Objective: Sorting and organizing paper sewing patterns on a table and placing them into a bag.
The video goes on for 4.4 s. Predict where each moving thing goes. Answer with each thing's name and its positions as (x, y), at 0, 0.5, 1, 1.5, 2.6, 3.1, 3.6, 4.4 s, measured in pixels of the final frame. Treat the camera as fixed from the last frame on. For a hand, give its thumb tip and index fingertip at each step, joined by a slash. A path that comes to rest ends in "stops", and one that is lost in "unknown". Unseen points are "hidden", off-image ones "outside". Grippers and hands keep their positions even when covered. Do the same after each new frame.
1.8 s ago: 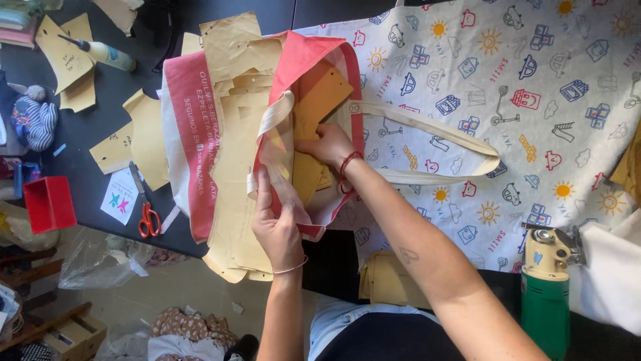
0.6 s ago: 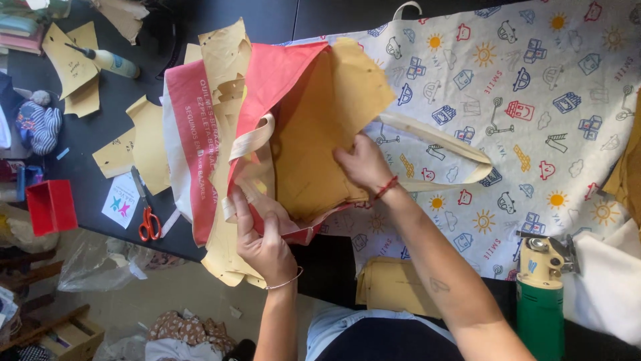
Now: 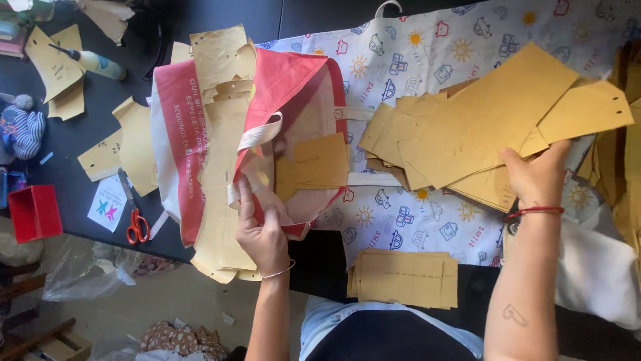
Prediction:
bundle of tan paper patterns: (491, 135) (468, 135) stops
large tan pattern panel: (491, 118) (484, 113) (484, 113) (484, 113) (481, 121) (231, 170) (237, 187) (237, 187)
small rectangular paper patterns: (316, 163) (291, 170) (279, 193) (293, 209) (430, 240) (448, 262) stops
short waistband pattern strip: hidden hidden hidden hidden hidden (463, 140) (492, 135) (412, 202)
left hand: (268, 209)/(240, 181) (266, 216)/(240, 187) (262, 216)/(234, 190) (273, 217)/(248, 187) (421, 161)/(409, 139) (205, 238)/(201, 239) (235, 246)/(216, 235) (380, 220)/(381, 192)
right hand: (507, 150)/(553, 139) (313, 175)/(308, 142) (284, 185)/(280, 165) (284, 191)/(286, 186) (437, 235)/(452, 214) (510, 163)/(532, 142) (537, 147)/(549, 147) (446, 260)/(443, 240)

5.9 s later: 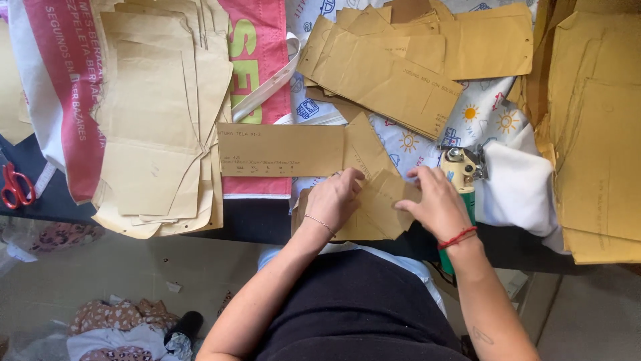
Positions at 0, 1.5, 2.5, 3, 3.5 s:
small rectangular paper patterns: (386, 204) outside (625, 126) stops
rounded pocket pattern: (366, 148) (366, 148) (420, 174) (413, 198) (402, 199)
long waistband pattern strip with dots: (386, 85) (386, 85) (386, 85) (394, 87) (360, 98)
left hand: (357, 206)/(360, 181) (358, 181)/(359, 166) (331, 166)/(334, 165) (397, 131)/(411, 68) (323, 107)/(327, 93)
right hand: (399, 205)/(409, 175) outside (426, 191)/(438, 189) (413, 226)/(448, 180) (424, 145)/(446, 112)

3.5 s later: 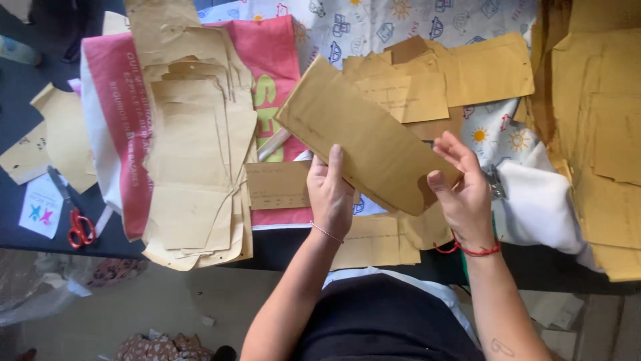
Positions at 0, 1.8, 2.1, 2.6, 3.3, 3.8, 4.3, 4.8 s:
long waistband pattern strip with dots: (366, 135) (376, 175) (366, 141) (306, 130) (321, 122) (337, 174) (330, 174) (330, 174)
medium waistband pattern strip: hidden (318, 154) (247, 177) (219, 237) (270, 204) (274, 207) (255, 196) (279, 186)
short waistband pattern strip: hidden hidden hidden hidden hidden (271, 232) (267, 225) (260, 217)
left hand: (334, 144)/(337, 131) (327, 195)/(324, 178) (238, 196)/(241, 191) (207, 239)/(200, 229) (256, 210)/(254, 203) (256, 214)/(255, 210) (242, 208)/(242, 207) (259, 203)/(255, 203)
right hand: (428, 172)/(447, 139) (448, 210)/(477, 157) (408, 137)/(418, 124) (350, 113)/(350, 100) (377, 117)/(378, 111) (385, 171)/(389, 152) (323, 189)/(320, 177) (345, 190)/(344, 179)

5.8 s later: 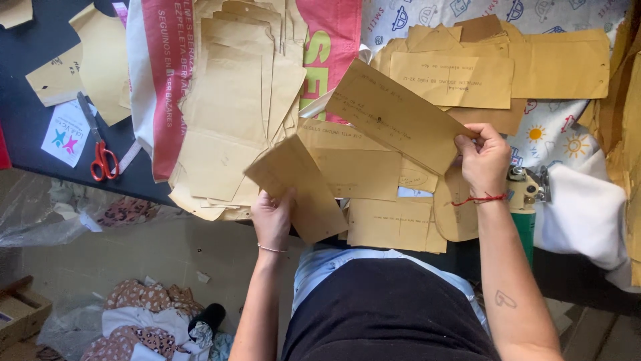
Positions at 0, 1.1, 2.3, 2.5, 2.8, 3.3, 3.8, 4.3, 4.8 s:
medium waistband pattern strip: (401, 117) (370, 159) stops
short waistband pattern strip: (295, 189) (303, 178) (349, 165) stops
labeled rectangular paper pattern: (453, 80) (453, 80) (453, 80) (451, 81) (447, 82) outside outside stops
labeled rectangular paper pattern: hidden hidden hidden hidden hidden (445, 68) (449, 70) outside outside
left hand: (294, 188)/(290, 186) (299, 179)/(295, 176) (296, 178)/(287, 180) (301, 175)/(289, 165) (344, 158)/(343, 148) (406, 79)/(391, 55) (412, 65)/(411, 34) (485, 101)/(493, 81) (423, 159)/(428, 151)
right hand: (460, 137)/(463, 129) (358, 186)/(354, 170) (408, 139)/(400, 134) (481, 95)/(491, 88) (477, 100)/(522, 77) outside (575, 144)/(619, 112) outside outside

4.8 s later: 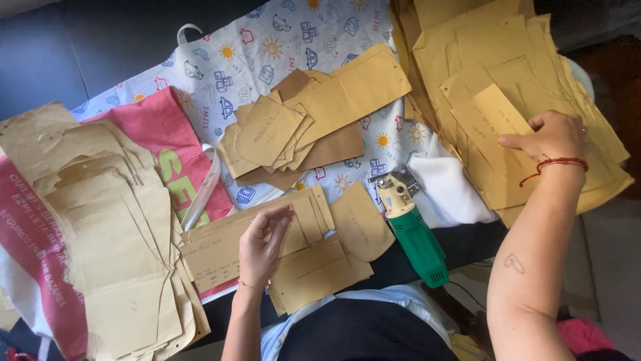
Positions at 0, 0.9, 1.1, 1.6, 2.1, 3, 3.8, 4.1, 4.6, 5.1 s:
labeled rectangular paper pattern: (501, 135) (528, 144) (528, 167) (522, 170) stops
small curved pocket pattern: (267, 130) (267, 130) (264, 130) (274, 132) (292, 171) (306, 225) (316, 242) (372, 184) (357, 208) (342, 231)
small curved pocket pattern: hidden hidden hidden hidden (249, 162) hidden hidden (271, 257) (271, 257) hidden
left hand: (286, 220)/(288, 209) (311, 198)/(313, 187) (286, 169)/(248, 129) (291, 167)/(248, 119) (297, 209)/(243, 164) (289, 229)/(292, 220) (292, 237)/(291, 228) (263, 232)/(255, 228) (282, 233)/(280, 228) (281, 160)/(258, 142)
right hand: (500, 142)/(526, 132) (534, 145)/(546, 140) (551, 160)/(579, 137) (320, 173)/(323, 144) (316, 171)/(324, 174) (313, 229)/(320, 199) (332, 244)/(337, 217) (382, 179)/(392, 156) (331, 219)/(335, 187) (348, 211)/(341, 193)

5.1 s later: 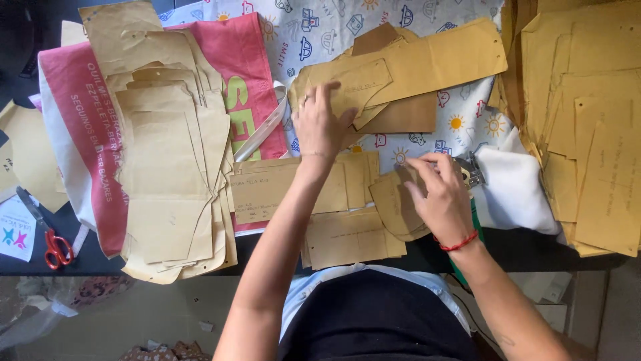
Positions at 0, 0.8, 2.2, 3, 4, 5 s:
small curved pocket pattern: (359, 85) (398, 192) (405, 195) stops
long wide tan pattern strip: (403, 68) (397, 72) outside (610, 145) stops
large rounded pocket pattern: hidden hidden (403, 90) (382, 76) (422, 138) (584, 132)
large rounded pocket pattern: hidden hidden (372, 106) (374, 83) (407, 105) (354, 53)
left hand: (352, 115)/(336, 90) (315, 125)/(297, 56) (355, 136)/(350, 118) (366, 133)/(365, 96) (375, 160)/(385, 144) (349, 78)/(320, 36)
right hand: (408, 183)/(409, 162) (400, 195)/(404, 148) outside (417, 105)/(403, 95) (408, 156)/(410, 142) (414, 68)/(425, 47)

